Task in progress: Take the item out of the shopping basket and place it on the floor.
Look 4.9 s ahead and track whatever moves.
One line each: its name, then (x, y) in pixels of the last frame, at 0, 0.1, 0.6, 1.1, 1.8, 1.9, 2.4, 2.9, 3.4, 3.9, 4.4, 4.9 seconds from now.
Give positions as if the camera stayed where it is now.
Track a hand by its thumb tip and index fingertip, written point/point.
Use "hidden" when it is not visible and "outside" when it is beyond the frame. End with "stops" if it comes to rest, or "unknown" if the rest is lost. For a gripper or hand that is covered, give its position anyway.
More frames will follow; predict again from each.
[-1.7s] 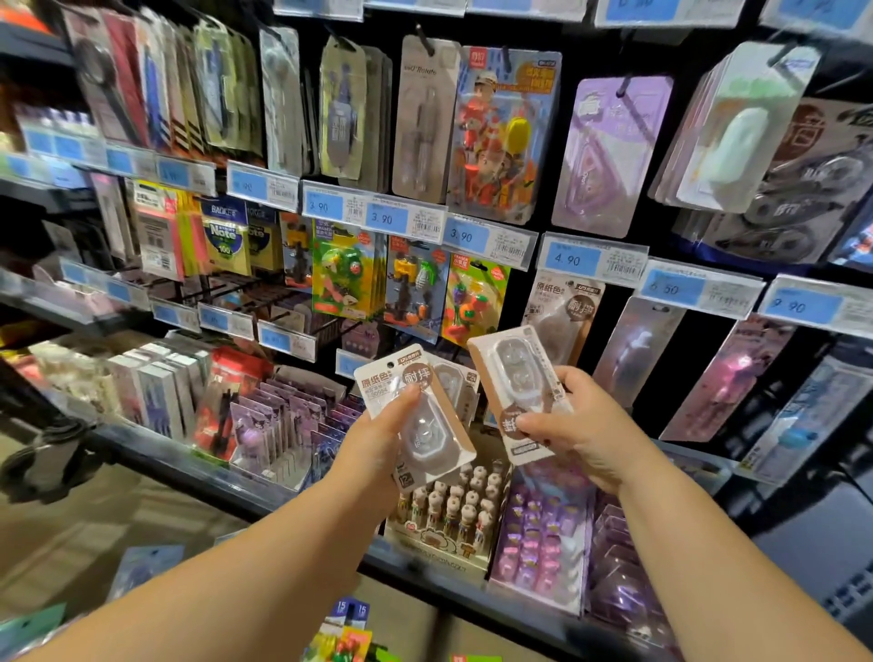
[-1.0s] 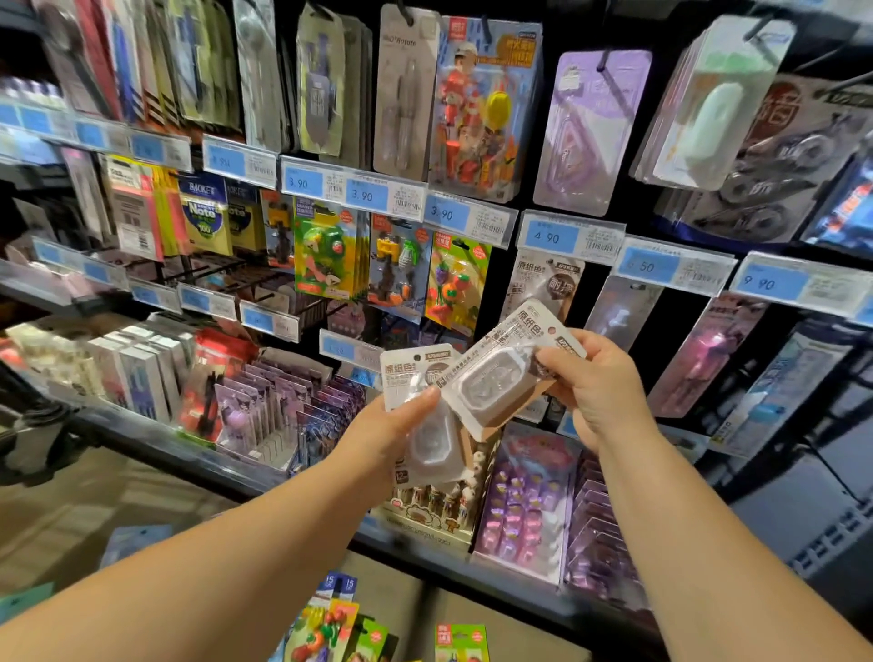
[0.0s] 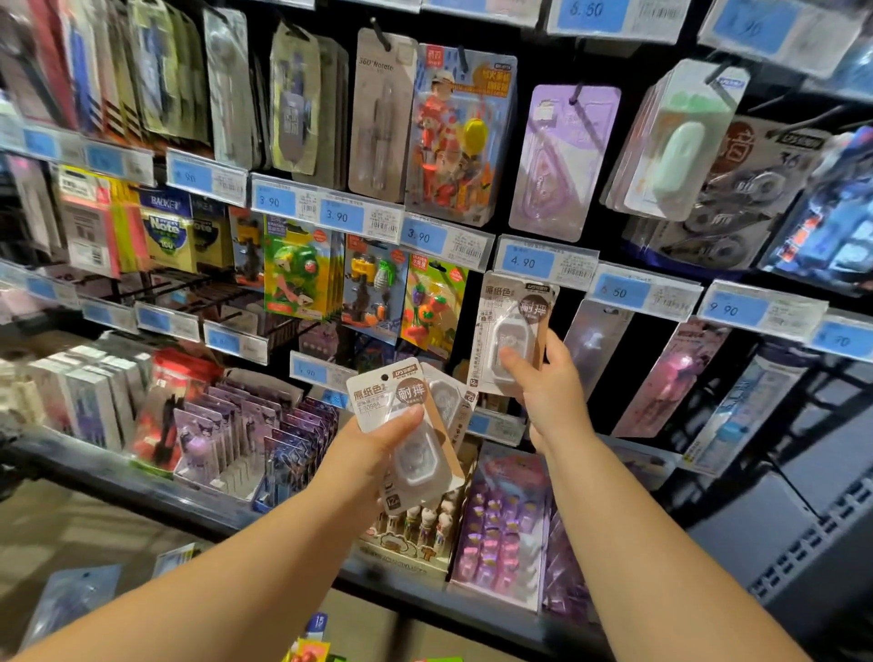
white and brown correction tape pack: (447, 400) (445, 396) (430, 388) (434, 394) (467, 411) (460, 417) (504, 355) (510, 336) (510, 334) (554, 314) (554, 314) hidden
white and brown correction tape pack: (405, 434) (402, 431) (401, 426) (405, 423) (392, 435) (391, 436) (391, 432) (396, 432) (407, 421) (452, 388) (511, 352) (516, 338)
left hand: (426, 412)/(425, 405) (421, 410)/(420, 404) (416, 405)/(417, 398) (425, 401)/(426, 396) (411, 417)/(411, 411) (413, 418)/(409, 409) (405, 420)/(404, 408) (406, 436)/(411, 407) (416, 423)/(421, 407) (439, 414)/(437, 405) (495, 362)/(481, 353) (495, 356)/(480, 342)
right hand: (496, 343)/(524, 318) (494, 337)/(522, 315) (509, 340)/(520, 328) (463, 380)/(471, 373) (493, 395)/(504, 369) (481, 411)/(487, 389) (503, 380)/(510, 371) (516, 355)/(517, 348) (501, 370)/(531, 357) (454, 402)/(453, 390) (517, 356)/(517, 354) (519, 348)/(525, 343)

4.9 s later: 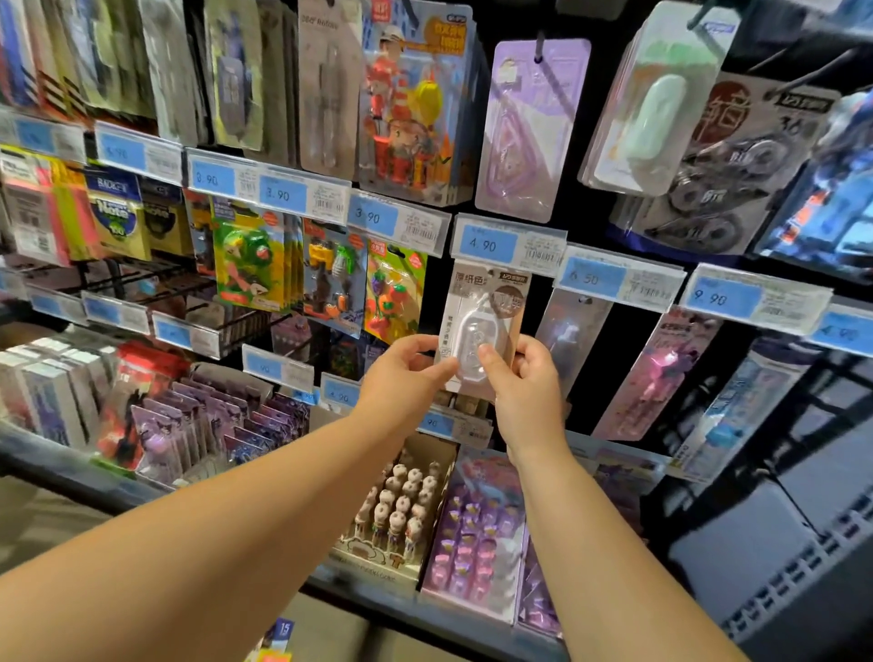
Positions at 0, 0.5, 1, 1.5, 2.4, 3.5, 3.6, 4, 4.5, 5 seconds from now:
white and brown correction tape pack: hidden hidden outside outside outside outside outside outside (442, 583) (429, 473)
white and brown correction tape pack: hidden hidden outside outside outside outside outside outside (383, 568) (299, 455)
white and brown correction tape pack: hidden hidden outside outside outside outside outside outside (336, 554) hidden
left hand: (454, 351)/(441, 336) (453, 342)/(434, 331) (386, 586)/(372, 573) outside outside outside outside outside (402, 574)/(384, 545) (325, 456)/(312, 427)
right hand: (481, 342)/(486, 337) (486, 340)/(510, 344) (400, 564)/(412, 563) outside outside outside outside outside (406, 584)/(429, 559) (405, 461)/(434, 433)

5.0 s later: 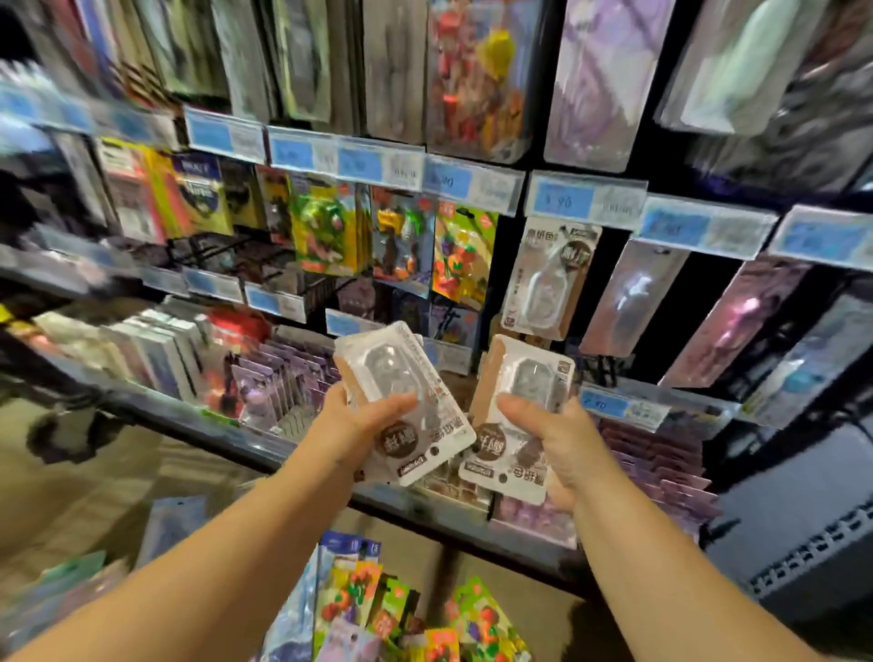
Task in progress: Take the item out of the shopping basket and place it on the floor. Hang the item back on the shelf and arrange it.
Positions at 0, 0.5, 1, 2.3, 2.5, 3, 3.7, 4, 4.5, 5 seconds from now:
white and brown correction tape pack: (518, 416) (521, 413) (504, 415) (497, 435) (498, 437) (508, 433) (511, 430) (517, 419) (533, 377) (551, 300)
white and brown correction tape pack: (404, 403) (411, 410) (408, 407) (426, 435) (421, 432) (417, 424) (415, 432) (424, 445) (451, 446) (437, 406)
white and brown correction tape pack: hidden (475, 382) (461, 385) (446, 374) (441, 377) (438, 409) (440, 406) (442, 394) (447, 374) (451, 354)
white and brown correction tape pack: hidden hidden hidden (383, 399) (377, 401) (368, 394) (369, 399) (380, 399) (400, 398) (379, 376)
left hand: (424, 403)/(400, 379) (430, 412)/(398, 380) (435, 398)/(425, 386) (433, 403)/(405, 384) (432, 393)/(398, 380) (418, 393)/(378, 375) (421, 399)/(378, 380) (431, 413)/(393, 385) (459, 415)/(421, 393) (431, 373)/(420, 373)
right hand: (494, 407)/(511, 382) (503, 416)/(516, 377) (484, 419)/(492, 384) (479, 435)/(480, 403) (475, 438)/(493, 396) (510, 422)/(505, 386) (525, 451)/(522, 393) (523, 437)/(540, 367) (513, 385)/(531, 374) (547, 330)/(554, 317)

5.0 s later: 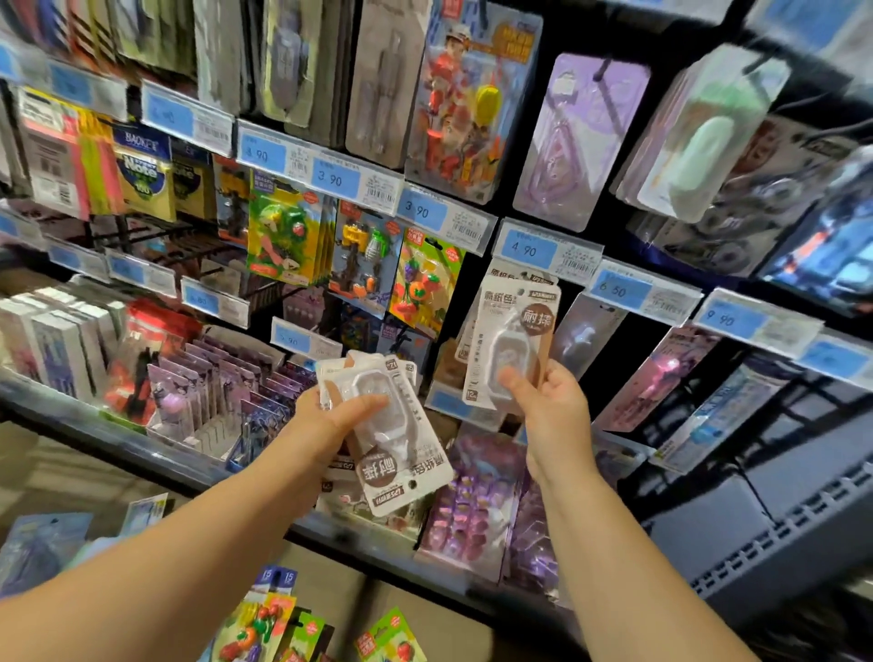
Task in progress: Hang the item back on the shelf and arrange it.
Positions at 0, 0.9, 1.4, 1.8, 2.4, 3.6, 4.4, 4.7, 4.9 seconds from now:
white and brown correction tape pack: (510, 343) (501, 314) (499, 315) (499, 315) (499, 315) hidden hidden hidden hidden
white and brown correction tape pack: (389, 437) (369, 421) (373, 423) (434, 402) (440, 398) (502, 321) (493, 317) stops
white and brown correction tape pack: (405, 382) (385, 359) (345, 439) (348, 410) (373, 438) (364, 411) (362, 408) (357, 405) (369, 412)
white and brown correction tape pack: (334, 403) (318, 381) (314, 392) (302, 389) (327, 407) (318, 389) (313, 388) (309, 386) (331, 440)
left hand: (383, 400)/(371, 398) (371, 386)/(354, 378) (374, 391)/(343, 390) (368, 390)/(337, 387) (411, 425)/(358, 400) (383, 403)/(351, 383) (378, 394)/(349, 382) (366, 378)/(339, 381) (366, 379)/(337, 388)
right hand: (501, 369)/(509, 357) (472, 347)/(501, 360) (394, 443)/(390, 424) (463, 414)/(458, 392) (411, 420)/(438, 399) (497, 338)/(512, 323) (393, 391)/(397, 419) (371, 434)/(371, 435) (400, 412)/(396, 410)

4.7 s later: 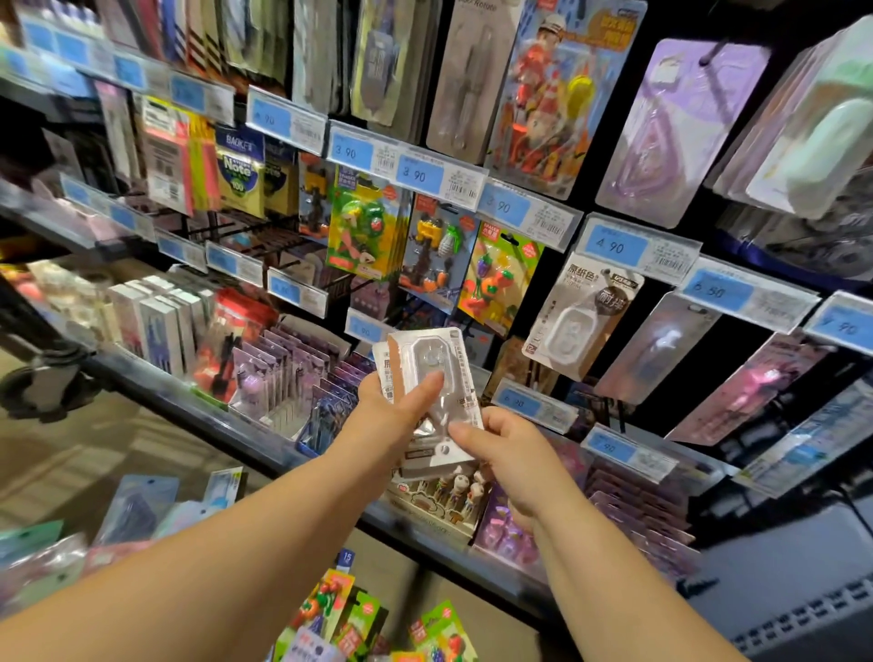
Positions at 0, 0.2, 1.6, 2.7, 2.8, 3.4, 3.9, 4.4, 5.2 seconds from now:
white and brown correction tape pack: (436, 396) (447, 403) (529, 371) (585, 324) (586, 322) (583, 319) (586, 318) (586, 318) hidden
white and brown correction tape pack: (386, 375) (406, 429) (434, 429) (425, 415) (423, 414) (423, 413) (426, 412) (503, 375) (590, 327)
white and brown correction tape pack: hidden hidden hidden (407, 346) (406, 344) (404, 344) (414, 374) (423, 404) (420, 408)
left hand: (443, 370)/(412, 373) (443, 372)/(410, 379) (461, 416)/(432, 393) (443, 395)/(428, 382) (442, 394)/(429, 381) (452, 392)/(422, 378) (452, 374)/(423, 373) (425, 378)/(417, 379) (419, 391)/(417, 381)
right hand: (447, 425)/(446, 427) (474, 406)/(470, 404) (497, 393)/(512, 384) (585, 342)/(616, 329) (588, 342)/(617, 331) (582, 341)/(615, 345) (429, 428)/(447, 443) (510, 388)/(510, 383) (594, 344)/(602, 336)

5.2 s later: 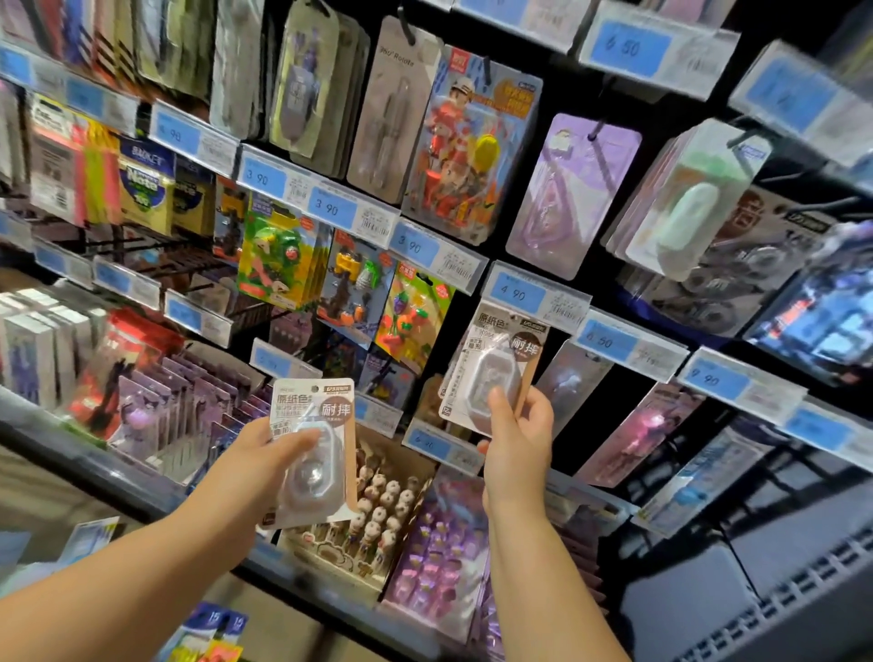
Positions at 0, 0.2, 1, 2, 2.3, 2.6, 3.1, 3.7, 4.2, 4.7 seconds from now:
white and brown correction tape pack: (314, 452) (314, 454) (322, 443) (487, 385) (494, 375) (496, 372) (495, 365) (491, 374) hidden hidden
left hand: (316, 432)/(317, 421) (317, 432)/(314, 425) (335, 422)/(331, 409) (457, 425)/(444, 381) (463, 399)/(446, 364) (464, 394)/(458, 342) (469, 387)/(458, 341) (434, 463)/(421, 423) outside outside
right hand: (498, 387)/(507, 379) (498, 380)/(511, 376) (332, 462)/(358, 437) (485, 403)/(515, 387) (489, 394)/(522, 384) (491, 386)/(524, 379) (494, 382)/(518, 372) (466, 432)/(478, 438) outside outside

